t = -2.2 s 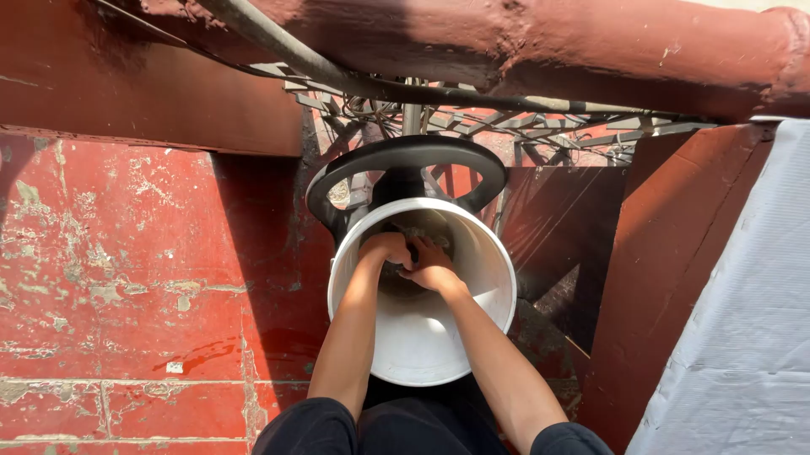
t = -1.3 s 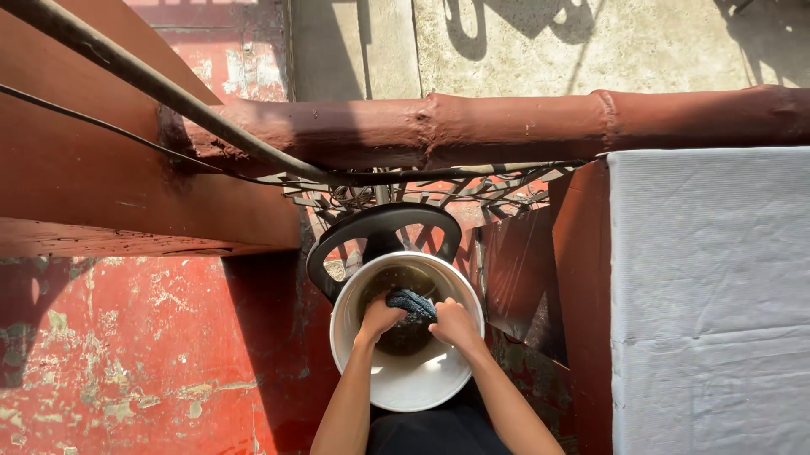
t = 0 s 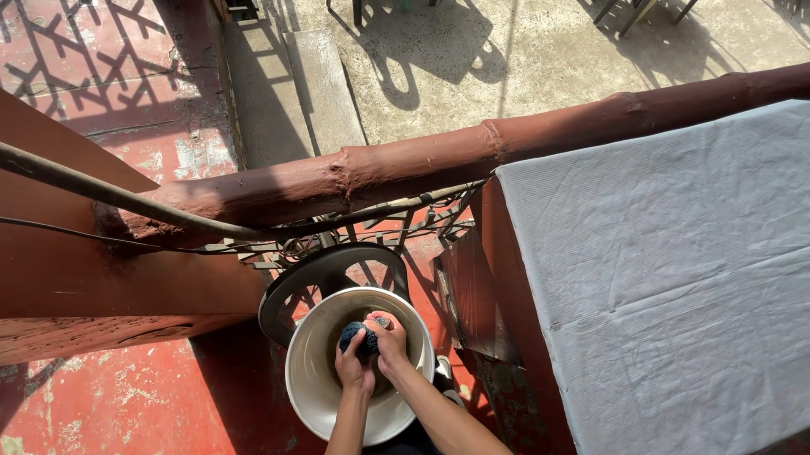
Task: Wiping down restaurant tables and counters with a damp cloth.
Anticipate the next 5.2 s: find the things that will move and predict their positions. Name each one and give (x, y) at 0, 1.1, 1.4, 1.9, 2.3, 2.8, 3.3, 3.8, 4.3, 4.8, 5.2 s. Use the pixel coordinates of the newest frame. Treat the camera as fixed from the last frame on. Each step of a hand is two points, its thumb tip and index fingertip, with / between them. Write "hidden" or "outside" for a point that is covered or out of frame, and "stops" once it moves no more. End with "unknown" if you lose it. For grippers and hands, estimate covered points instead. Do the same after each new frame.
dark blue cloth: (363, 336) (361, 339) (367, 333) (361, 347) (362, 364) (368, 361) (372, 362) (464, 359) outside outside outside
left hand: (360, 334)/(352, 325) (370, 328)/(357, 328) (356, 323)/(353, 322) (359, 312)/(365, 329) (383, 329)/(379, 337) (380, 352)/(374, 362) (395, 344)/(381, 358) (442, 311)/(449, 332) outside outside outside
right hand: (368, 321)/(371, 315) (373, 315)/(367, 323) (366, 320)/(373, 315) (356, 348)/(355, 335) (352, 366)/(350, 362) (348, 386)/(343, 383) (355, 390)/(356, 389) (487, 393)/(487, 351) outside outside outside

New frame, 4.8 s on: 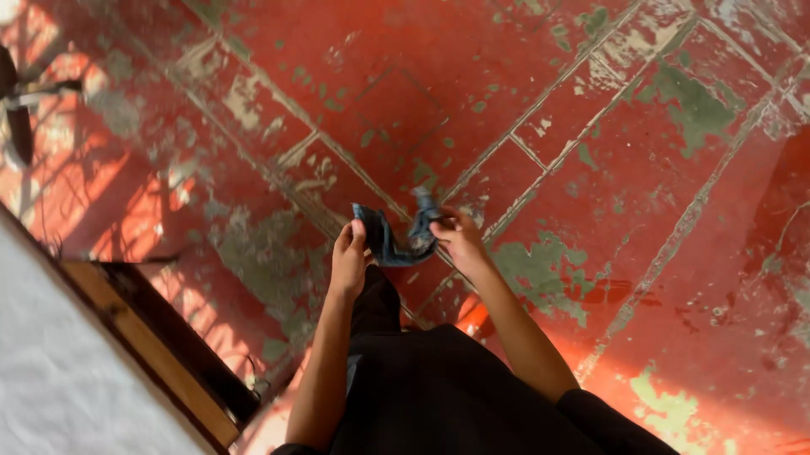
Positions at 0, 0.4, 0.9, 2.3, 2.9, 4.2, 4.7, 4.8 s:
dark blue cloth: (397, 246) (448, 133) (556, 46) outside outside outside outside outside
left hand: (363, 221)/(370, 217) (438, 121)/(418, 84) outside outside outside outside outside outside
right hand: (430, 226)/(432, 211) (465, 112)/(474, 99) outside outside outside outside outside outside

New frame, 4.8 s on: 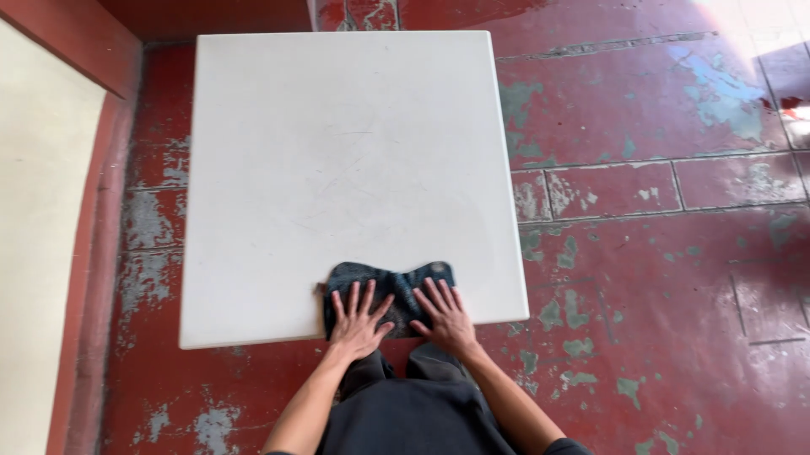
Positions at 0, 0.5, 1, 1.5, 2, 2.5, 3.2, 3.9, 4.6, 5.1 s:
dark blue cloth: (391, 297) (458, 279) (455, 233) (452, 266) (388, 255) (358, 252) (358, 252) (358, 252) (358, 252) (361, 263)
white square table: (349, 179) (349, 179) (349, 179) (349, 179) (349, 179) (349, 179) (351, 163) (350, 181) (341, 195) (341, 195)
left hand: (392, 325)/(391, 294) (479, 301)/(479, 274) (480, 248)/(474, 222) (462, 288)/(460, 259) (372, 276)/(370, 248) (269, 284)/(256, 254) (206, 313)/(170, 306) (186, 335)/(192, 332) (234, 334)/(230, 308) (302, 297)/(323, 281)
right hand: (412, 323)/(417, 287) (490, 285)/(500, 257) (484, 230)/(496, 203) (474, 278)/(487, 252) (385, 266)/(401, 241) (347, 291)/(368, 269) (324, 332)/(334, 330) (307, 348)/(314, 348) (281, 359)/(300, 335) (329, 298)/(351, 278)

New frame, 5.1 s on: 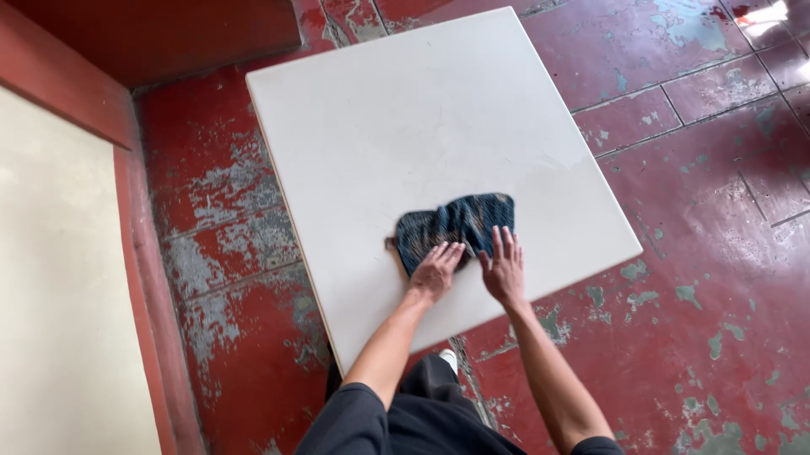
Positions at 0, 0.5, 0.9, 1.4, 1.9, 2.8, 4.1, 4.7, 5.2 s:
dark blue cloth: (454, 230) (394, 223) (375, 268) (372, 328) (358, 261) (335, 113) (357, 148) (386, 115) (361, 231)
left hand: (447, 261)/(461, 240) (371, 224)/(374, 201) (349, 287)/(355, 259) (336, 366)/(334, 330) (314, 260)/(304, 230) (287, 66)/(288, 44) (332, 96)/(334, 69) (366, 69)/(370, 42) (340, 203)/(352, 175)
right hand: (480, 251)/(497, 226) (390, 213)/(404, 192) (368, 280)/(383, 258) (352, 360)/(367, 336) (323, 269)/(339, 246) (299, 59)/(313, 42) (336, 107)/(359, 92) (368, 69)/(390, 57) (342, 213)/(367, 200)

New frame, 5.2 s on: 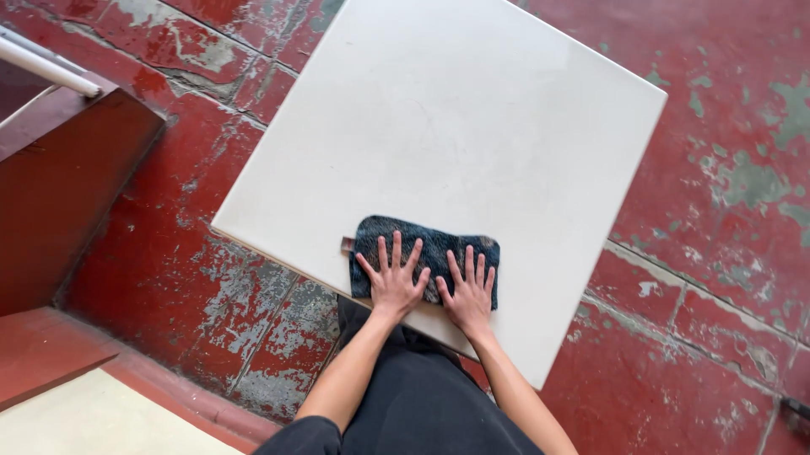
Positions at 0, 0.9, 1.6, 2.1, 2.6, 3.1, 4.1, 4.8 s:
dark blue cloth: (424, 263) (480, 113) (383, 181) (298, 237) (286, 178) (318, 129) (403, 9) outside
left hand: (427, 272)/(420, 241) (481, 118)/(485, 92) (375, 186)/(373, 155) (285, 241)/(284, 208) (267, 171)/(279, 141) (298, 121)/(320, 99) outside outside
right hand: (439, 280)/(451, 251) (491, 122)/(512, 99) (385, 203)/(412, 176) (297, 257)/(322, 230) (278, 189)/(315, 175) (304, 138)/(345, 134) (387, 19)/(425, 14) outside

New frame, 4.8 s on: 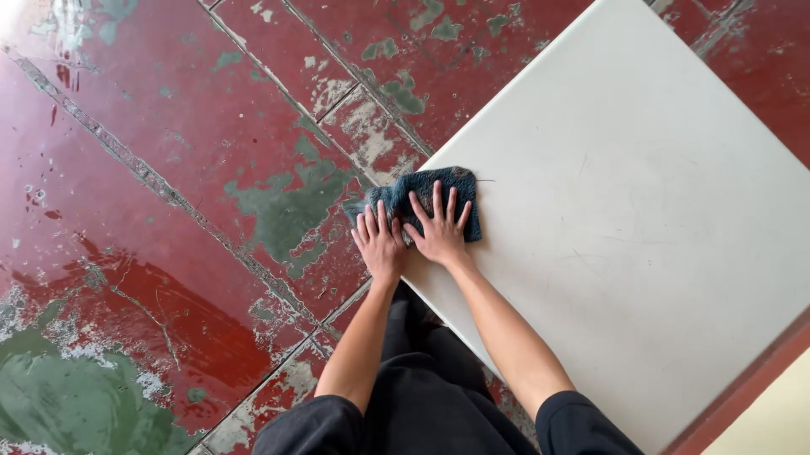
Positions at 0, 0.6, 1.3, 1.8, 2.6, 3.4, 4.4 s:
dark blue cloth: (416, 207) (496, 309) (562, 104) (533, 128) (441, 227) (557, 104) (452, 183)
left hand: (398, 220)/(381, 203) (491, 316)/(492, 285) (560, 94)/(570, 70) (508, 109)/(515, 86) (420, 219)/(433, 191) (539, 103)/(557, 79) (441, 174)/(469, 161)
right hand: (405, 225)/(413, 192) (490, 327)/(510, 298) (550, 112)/(578, 101) (505, 131)/(536, 115) (424, 231)/(455, 219) (535, 111)/(571, 111) (432, 177)/(470, 190)

